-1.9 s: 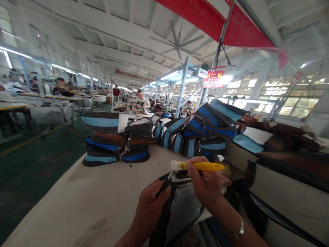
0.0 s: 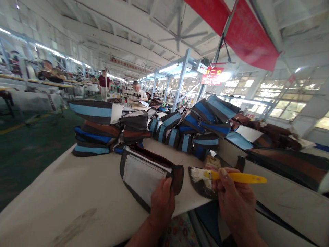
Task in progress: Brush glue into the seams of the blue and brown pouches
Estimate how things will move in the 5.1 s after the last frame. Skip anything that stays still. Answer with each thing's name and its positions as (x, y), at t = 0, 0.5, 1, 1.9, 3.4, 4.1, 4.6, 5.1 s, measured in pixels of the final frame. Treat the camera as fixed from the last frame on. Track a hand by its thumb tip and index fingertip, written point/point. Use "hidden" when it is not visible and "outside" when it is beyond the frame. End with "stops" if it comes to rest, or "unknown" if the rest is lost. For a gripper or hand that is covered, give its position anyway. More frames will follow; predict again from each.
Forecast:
yellow-handled glue brush: (230, 177) (185, 175) (180, 177) (190, 167) (202, 173) (205, 182) (176, 187) (158, 179)
blue and brown pouch with grey and dark lining: (149, 177) (150, 178) (150, 177) (150, 183) (151, 187) (137, 200) (128, 208) (133, 218)
left hand: (170, 187)/(173, 180) (162, 200)/(167, 194) (160, 200)/(166, 194) (162, 188)/(166, 186) (157, 190)/(162, 187) (124, 178)/(127, 174) (99, 233)/(99, 207) (129, 202)/(131, 201)
right hand: (222, 171)/(222, 174) (177, 175)/(178, 178) (176, 174)/(177, 177) (184, 164)/(186, 169) (189, 174)/(189, 177) (200, 178)/(199, 178) (175, 184)/(175, 183) (149, 174)/(150, 178)

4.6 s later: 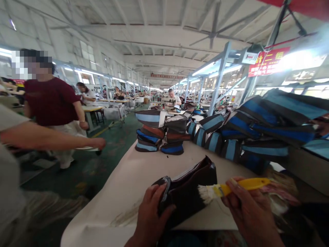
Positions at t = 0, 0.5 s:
yellow-handled glue brush: (234, 187) (217, 175)
blue and brown pouch with grey and dark lining: (185, 194) (193, 202)
left hand: (168, 204)/(164, 186) (188, 188)/(189, 188)
right hand: (232, 183)/(231, 184) (208, 168)/(207, 172)

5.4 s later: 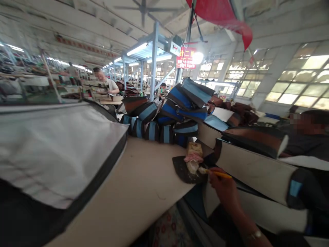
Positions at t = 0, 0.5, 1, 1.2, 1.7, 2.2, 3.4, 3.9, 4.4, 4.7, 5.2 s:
yellow-handled glue brush: (216, 173) (199, 160) (201, 165) (203, 171) (201, 167) (176, 178) (198, 191) (190, 191) (181, 184) (176, 181) (186, 196)
blue and brown pouch with pink and grey lining: hidden hidden (133, 194) (134, 193) (142, 189) (147, 186) (149, 188) (147, 188) (147, 189) (148, 190) (147, 193)
right hand: (209, 172)/(209, 171) (194, 160)/(196, 162) (196, 165)/(197, 166) (198, 169)/(199, 169) (196, 167)/(197, 166) (168, 177)/(166, 177) (187, 185)/(185, 180) (186, 190)/(183, 191) (176, 182)/(174, 183) (172, 181)/(172, 182) (176, 196)/(177, 202)

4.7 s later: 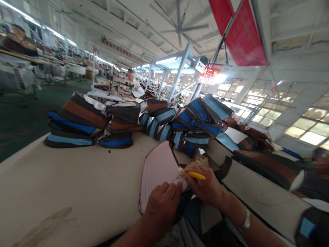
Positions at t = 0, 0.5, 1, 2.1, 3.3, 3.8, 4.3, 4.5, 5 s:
yellow-handled glue brush: (192, 174) (202, 187) (189, 185) (176, 167) (204, 172) (205, 182) (206, 178) (207, 174) (196, 177)
blue and brown pouch with pink and grey lining: (162, 178) (162, 180) (150, 178) (154, 200) (138, 170) (141, 168) (133, 179) (139, 181) (139, 185)
left hand: (176, 195)/(180, 186) (166, 195)/(172, 187) (123, 194)/(117, 183) (149, 181)/(149, 187) (151, 190)/(140, 172) (153, 187)/(156, 180) (138, 185)/(142, 186) (146, 186)/(150, 188) (146, 188)/(146, 195)
right hand: (189, 174)/(188, 175) (193, 184)/(192, 189) (186, 181)/(186, 186) (168, 168)/(166, 167) (200, 170)/(201, 171) (201, 178)/(201, 178) unknown

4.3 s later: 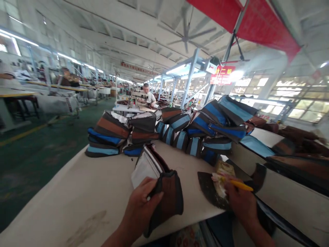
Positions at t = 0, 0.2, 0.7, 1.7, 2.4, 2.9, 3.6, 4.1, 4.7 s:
yellow-handled glue brush: (234, 188) (234, 184) (221, 187) (214, 207) (213, 186) (225, 197) (202, 189) (222, 183) (198, 191)
blue and brown pouch with pink and grey lining: (157, 187) (163, 189) (163, 192) (167, 192) (165, 193) (165, 196) (166, 197) (163, 201) (161, 201)
left hand: (162, 192)/(165, 193) (170, 194)/(173, 196) (169, 196)/(170, 203) (178, 197)/(182, 195) (176, 201)/(183, 197) (184, 214)/(187, 205) (188, 227)/(192, 219) (136, 195)/(133, 194) (152, 205)/(156, 196)

